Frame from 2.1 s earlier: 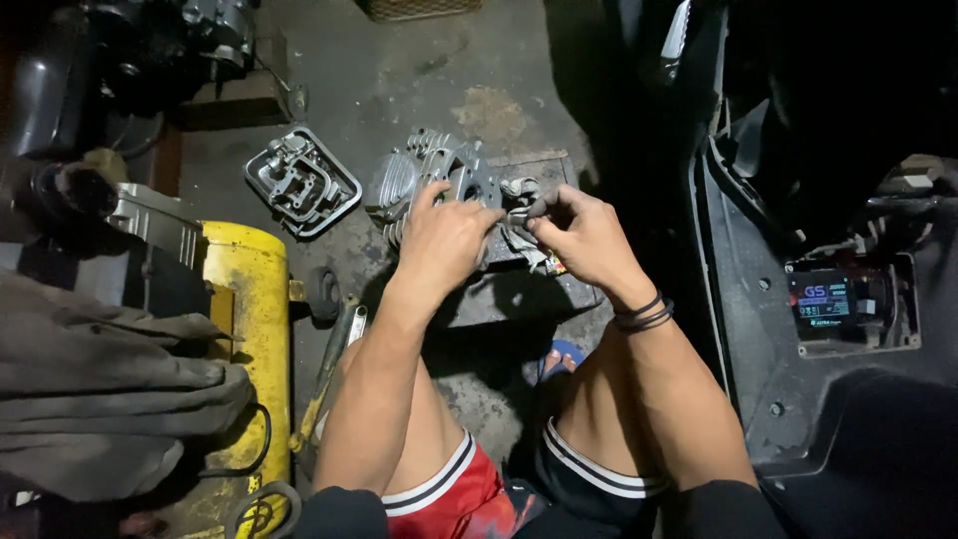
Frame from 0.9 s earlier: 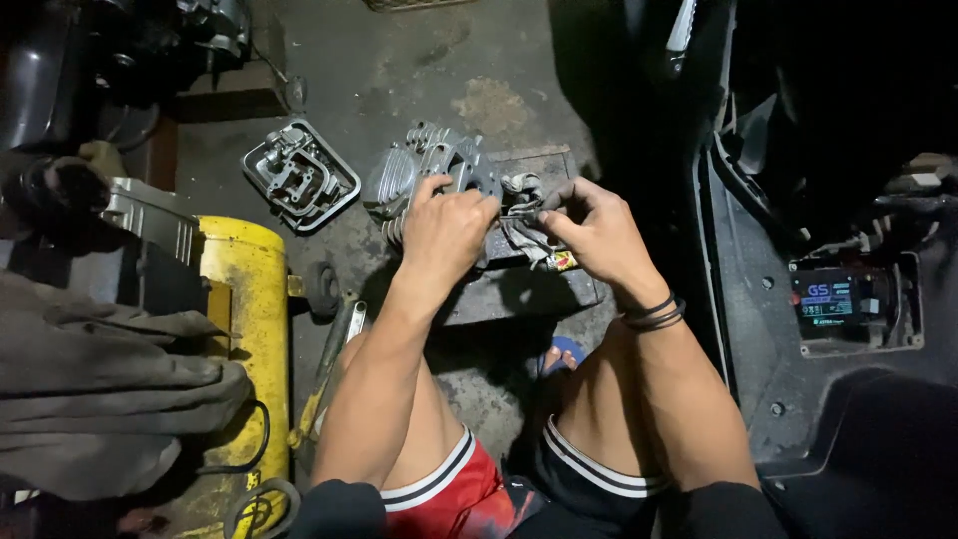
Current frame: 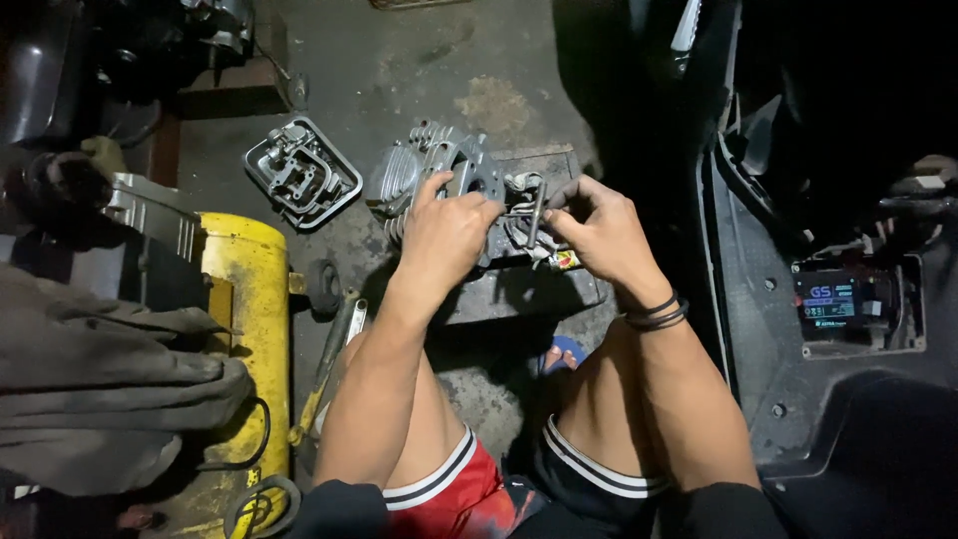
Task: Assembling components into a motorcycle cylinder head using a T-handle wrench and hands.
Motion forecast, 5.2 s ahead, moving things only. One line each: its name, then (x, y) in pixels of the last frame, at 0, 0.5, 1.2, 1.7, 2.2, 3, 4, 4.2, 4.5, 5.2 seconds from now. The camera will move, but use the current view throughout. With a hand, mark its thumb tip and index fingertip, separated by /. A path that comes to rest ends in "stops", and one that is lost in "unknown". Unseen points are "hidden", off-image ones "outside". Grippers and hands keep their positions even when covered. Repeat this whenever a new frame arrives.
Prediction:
metal T-handle wrench: (528, 213) (528, 211) (528, 214) (527, 214) (526, 213) (526, 214) (529, 211) (523, 213) (530, 208) (556, 207)
right hand: (551, 222)/(553, 213) (549, 220)/(552, 211) (543, 229)/(546, 216) (546, 229)/(549, 214) (544, 232)/(548, 219) (546, 233)/(548, 218) (549, 223)/(549, 213) (531, 226)/(541, 212) (546, 209)/(551, 197) (584, 203)/(588, 197)

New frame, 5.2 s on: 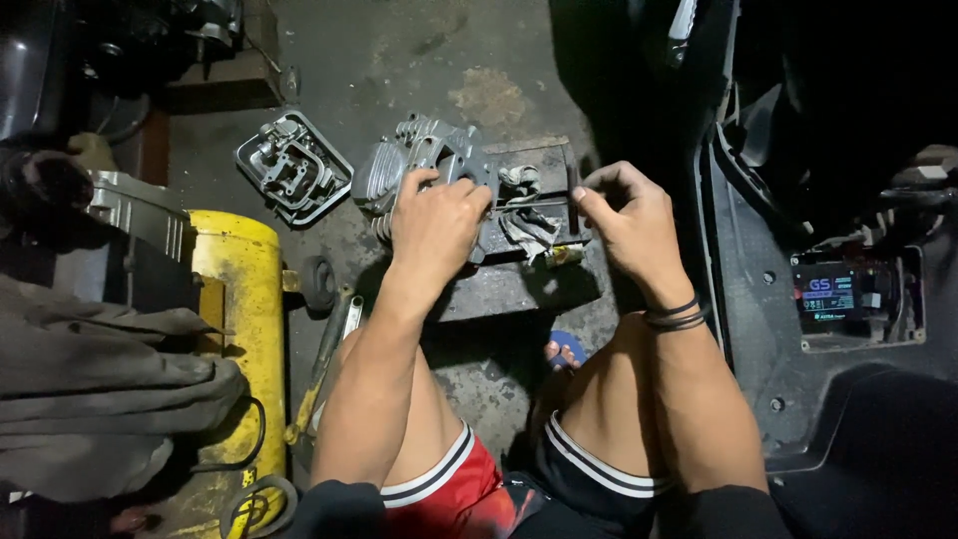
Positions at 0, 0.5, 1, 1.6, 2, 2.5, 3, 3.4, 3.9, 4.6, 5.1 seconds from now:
metal T-handle wrench: (551, 201) (532, 206) (533, 206) (537, 203) (536, 203) (537, 203) (536, 203) (537, 203) (536, 205) (534, 212) (536, 213)
left hand: (479, 201)/(478, 205) (486, 211)/(488, 208) (496, 211)/(486, 202) (499, 220)/(492, 203) (496, 205)/(491, 211) (500, 212)/(485, 208) (502, 223)/(499, 195) (489, 210)/(490, 208) (500, 211)/(493, 209) (504, 228)/(498, 195) (484, 213)/(494, 216)
right hand: (580, 196)/(584, 190) (551, 213)/(556, 197) (555, 214)/(559, 207) (559, 208)/(561, 204) (562, 206)/(565, 200) (564, 205)/(568, 201) (565, 205)/(568, 201) (564, 205)/(566, 203) (562, 208)/(566, 204) stops

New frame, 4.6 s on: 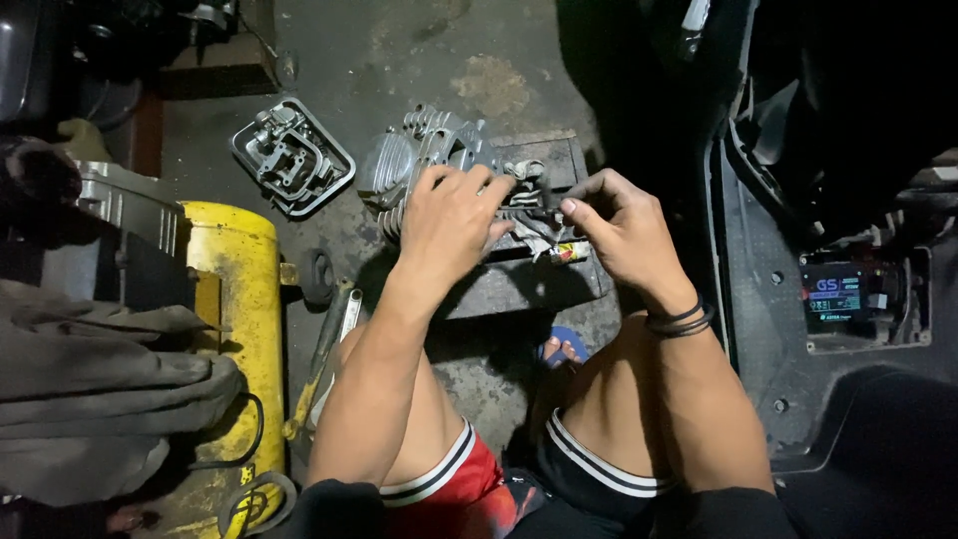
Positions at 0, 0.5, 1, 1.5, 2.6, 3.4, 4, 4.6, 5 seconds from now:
left hand: (509, 221)/(503, 187) (488, 205)/(499, 208) (505, 216)/(509, 196) (502, 205)/(498, 204) (508, 211)/(501, 212) (496, 206)/(505, 206) (506, 209)/(511, 201) (506, 212)/(490, 207) (500, 217)/(494, 198)

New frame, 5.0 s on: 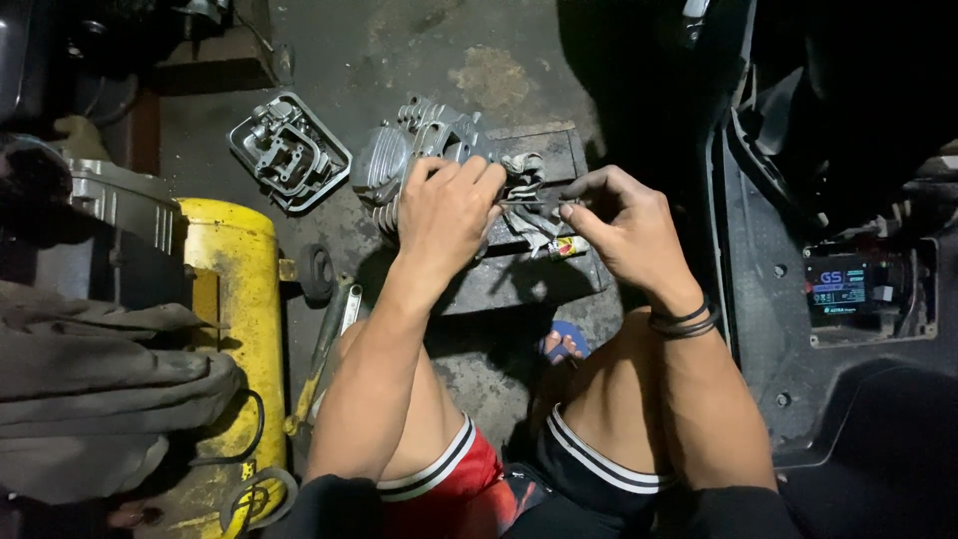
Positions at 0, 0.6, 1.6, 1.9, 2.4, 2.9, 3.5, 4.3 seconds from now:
left hand: (497, 209)/(491, 190) (477, 207)/(498, 200) (495, 193)/(489, 194) (493, 212)/(504, 177) (481, 201)/(489, 206) (499, 204)/(492, 193) (494, 210)/(494, 204) (501, 201)/(489, 199)

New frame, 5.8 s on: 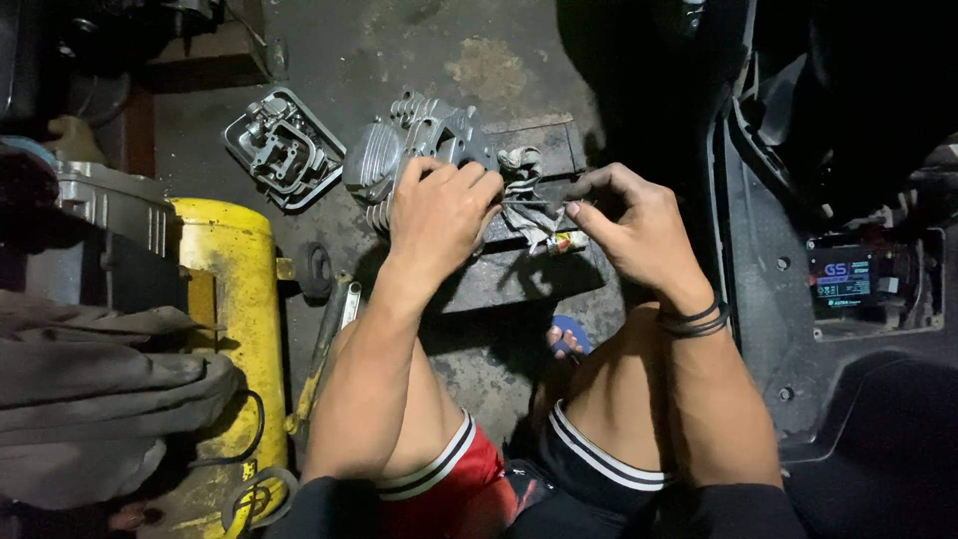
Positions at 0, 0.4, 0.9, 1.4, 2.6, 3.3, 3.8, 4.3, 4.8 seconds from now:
left hand: (496, 204)/(487, 195) (508, 221)/(500, 175) (478, 200)/(486, 201) (487, 193)/(484, 202) (494, 206)/(502, 177) (475, 200)/(481, 200) (481, 195)/(482, 198) (490, 208)/(489, 200) (478, 202)/(484, 206)

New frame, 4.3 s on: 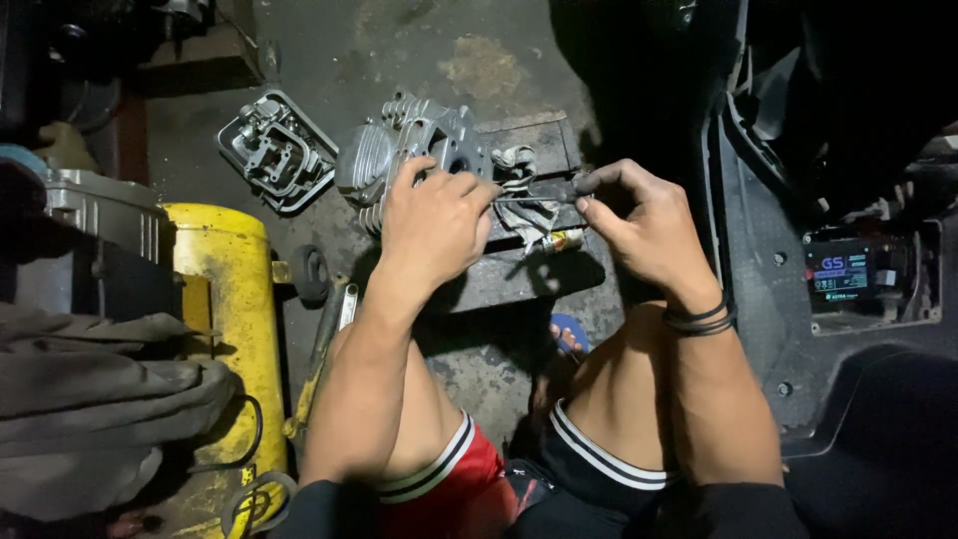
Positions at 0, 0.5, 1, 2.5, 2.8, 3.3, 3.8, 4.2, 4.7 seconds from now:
left hand: (486, 206)/(485, 198) (475, 201)/(480, 205) (490, 205)/(479, 194) (477, 206)/(480, 202) (472, 203)/(478, 205) (480, 193)/(478, 196) (469, 200)/(469, 202) (471, 191)/(465, 203) (474, 194)/(468, 204)

